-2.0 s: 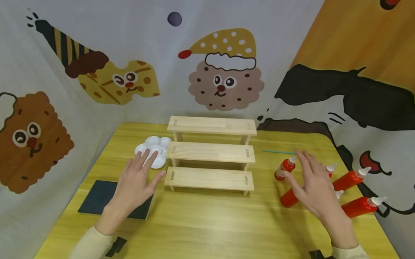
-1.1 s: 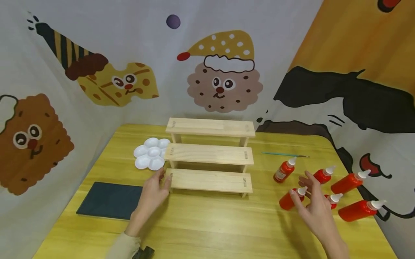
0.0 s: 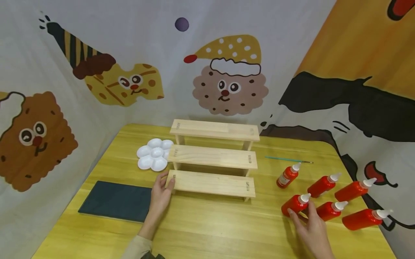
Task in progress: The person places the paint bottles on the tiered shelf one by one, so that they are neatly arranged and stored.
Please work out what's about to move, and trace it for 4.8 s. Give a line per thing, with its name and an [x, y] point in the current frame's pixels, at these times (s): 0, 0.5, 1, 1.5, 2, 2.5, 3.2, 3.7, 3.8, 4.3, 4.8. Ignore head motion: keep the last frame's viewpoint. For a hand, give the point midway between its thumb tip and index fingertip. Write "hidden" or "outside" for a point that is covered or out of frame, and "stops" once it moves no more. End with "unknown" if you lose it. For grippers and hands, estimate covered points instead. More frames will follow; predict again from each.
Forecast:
red paint bottle with white nozzle: [295, 205] [294, 203] [287, 181] [274, 157] [245, 132] [214, 119] [186, 113] stops
right hand: [296, 206] [296, 204] [288, 183] [274, 157] [244, 132] [212, 118] [185, 110] [185, 112] [188, 112] [209, 109] [239, 114]

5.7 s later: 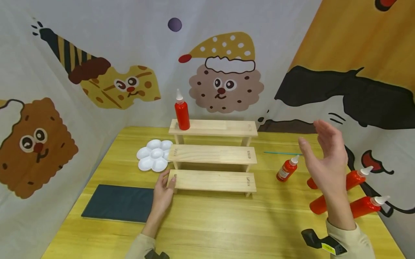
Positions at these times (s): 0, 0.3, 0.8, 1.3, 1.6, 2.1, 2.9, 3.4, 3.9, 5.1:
red paint bottle with white nozzle: [320, 204] [320, 204] [320, 204] [320, 204] [320, 204] [326, 202] [327, 194] [321, 175] [304, 155] [238, 115]
right hand: [312, 130] [333, 144] [350, 168] [348, 183] [339, 190] [330, 199] [327, 194] [320, 175] [302, 156] [237, 116]

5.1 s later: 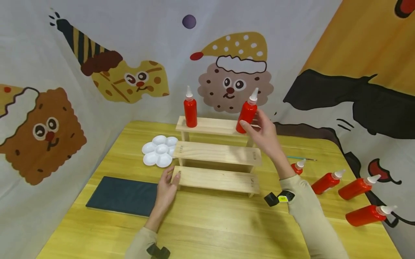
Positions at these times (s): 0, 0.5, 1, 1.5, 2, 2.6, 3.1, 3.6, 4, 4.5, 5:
red paint bottle with white nozzle: [247, 115] [227, 112] stops
right hand: [245, 116] [226, 113] [225, 114] [248, 113] [291, 119] [345, 137] [382, 163] [409, 189] [402, 205] [385, 212] unknown

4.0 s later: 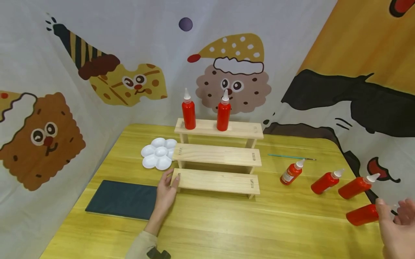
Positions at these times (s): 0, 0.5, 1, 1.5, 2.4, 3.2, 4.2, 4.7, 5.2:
red paint bottle with white nozzle: [364, 214] [365, 215] [367, 215] [368, 215] [378, 191] [333, 147] [272, 117] [254, 116] [252, 115]
right hand: [403, 203] [386, 211] unknown

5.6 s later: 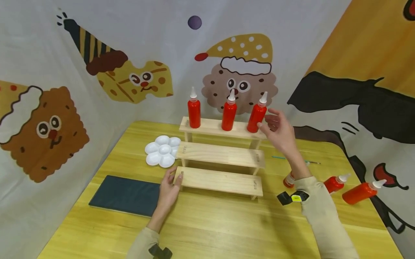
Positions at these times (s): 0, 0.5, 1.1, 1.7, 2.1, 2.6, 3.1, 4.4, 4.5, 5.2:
red paint bottle with label and white nozzle: [290, 180] [290, 180] [290, 180] [290, 180] [290, 180] [298, 176] [296, 176] [292, 158] [290, 156] [266, 144]
right hand: [266, 117] [291, 119] [308, 132] [315, 154] [308, 166] [301, 175] [295, 179] [289, 160] [287, 158] [263, 147]

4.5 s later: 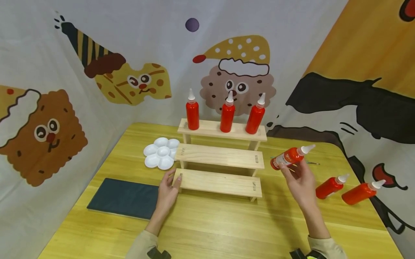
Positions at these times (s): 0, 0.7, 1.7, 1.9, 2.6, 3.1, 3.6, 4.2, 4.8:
red paint bottle with label and white nozzle: [289, 158] [265, 146] [210, 138] [201, 139] [192, 141] stops
right hand: [286, 160] [261, 149] [208, 141] [200, 142] [194, 144] [213, 146] [239, 141] [277, 142] [309, 144]

